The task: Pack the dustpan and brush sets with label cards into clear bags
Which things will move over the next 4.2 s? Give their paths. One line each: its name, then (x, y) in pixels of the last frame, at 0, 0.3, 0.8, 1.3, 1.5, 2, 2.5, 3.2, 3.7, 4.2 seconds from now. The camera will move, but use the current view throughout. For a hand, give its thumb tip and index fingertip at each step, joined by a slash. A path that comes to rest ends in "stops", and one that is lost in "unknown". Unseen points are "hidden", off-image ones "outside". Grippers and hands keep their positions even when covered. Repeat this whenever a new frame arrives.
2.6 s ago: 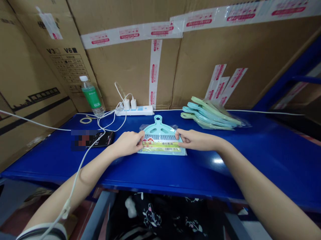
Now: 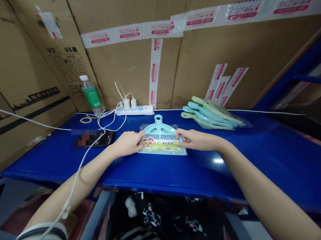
bagged light blue dustpan and brush set: (161, 139) (161, 139) (161, 139) (162, 139) (161, 137) (161, 136) (156, 131) (147, 126) (143, 124) (142, 124)
left hand: (139, 143)/(141, 142) (139, 143)/(141, 142) (139, 143)/(141, 142) (139, 143)/(140, 142) (143, 143)/(141, 143) (151, 160)/(143, 149) (149, 147)/(144, 145) (144, 141)/(140, 138) (138, 137)/(139, 133) (150, 150)/(145, 153)
right hand: (176, 145)/(178, 142) (176, 145)/(178, 142) (176, 145)/(177, 142) (177, 144)/(178, 142) (178, 138)/(176, 138) (185, 136)/(170, 130) (177, 135)/(167, 123) (174, 137)/(165, 130) (172, 140)/(170, 127) (160, 145)/(159, 129)

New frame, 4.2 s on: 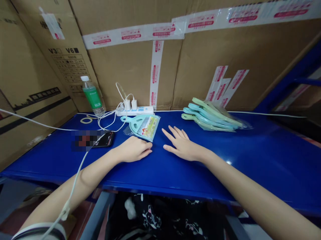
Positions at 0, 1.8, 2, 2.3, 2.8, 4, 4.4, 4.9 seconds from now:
stack of bagged green and blue dustpan sets: (214, 117) (209, 117) (202, 119) (194, 122) (190, 122) (193, 133) stops
right hand: (160, 146)/(160, 130) (201, 101)/(192, 102) unknown

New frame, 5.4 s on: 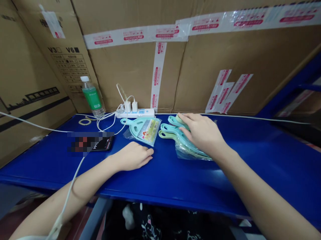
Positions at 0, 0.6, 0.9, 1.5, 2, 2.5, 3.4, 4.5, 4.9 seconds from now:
right hand: (180, 125)/(175, 117) (189, 125)/(185, 123) (193, 123)/(186, 123) (178, 127)/(171, 128) (177, 127)/(174, 126) (174, 127)/(167, 130) (177, 129)/(174, 125) (176, 132)/(174, 124) (175, 132)/(180, 121)

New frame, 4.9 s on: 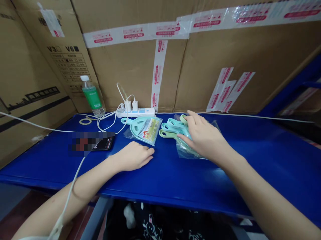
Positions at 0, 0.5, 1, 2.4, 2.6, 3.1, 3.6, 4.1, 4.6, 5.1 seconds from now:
right hand: (176, 132)/(181, 120) (171, 142)/(175, 117) (179, 136)/(173, 116) (166, 145)/(159, 138) (166, 145)/(159, 139) (168, 140)/(163, 135) (169, 140)/(165, 133) (168, 143)/(161, 144) (161, 151)/(166, 155) (159, 155)/(165, 159)

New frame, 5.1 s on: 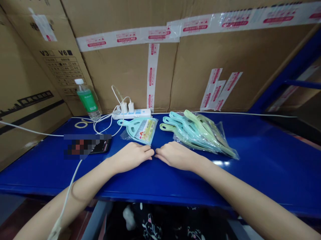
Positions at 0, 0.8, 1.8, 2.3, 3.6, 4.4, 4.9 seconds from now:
right hand: (156, 155)/(162, 159) (163, 153)/(168, 154) (162, 147)/(165, 148) (161, 146)/(164, 148) (162, 145)/(160, 147) (168, 143)/(160, 143) (172, 139)/(165, 140)

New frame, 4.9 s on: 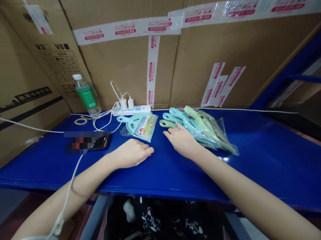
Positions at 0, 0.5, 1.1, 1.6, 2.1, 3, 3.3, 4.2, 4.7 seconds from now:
stack of bagged green and blue dustpan sets: (198, 129) (198, 129) (210, 126) (214, 125) stops
left hand: (151, 153)/(146, 156) (151, 153)/(146, 155) (150, 153)/(146, 156) (150, 153)/(146, 155) (150, 153)/(146, 155) (149, 154)/(146, 156) (150, 153)/(146, 156) (151, 153)/(146, 155) (145, 144)/(143, 146)
right hand: (171, 135)/(164, 136) (174, 135)/(167, 136) (186, 131)/(179, 133) (181, 128)/(175, 128) (172, 130)/(167, 132) (170, 132)/(174, 138) (170, 135)/(174, 139) (172, 134)/(170, 136) (170, 135)/(170, 137)

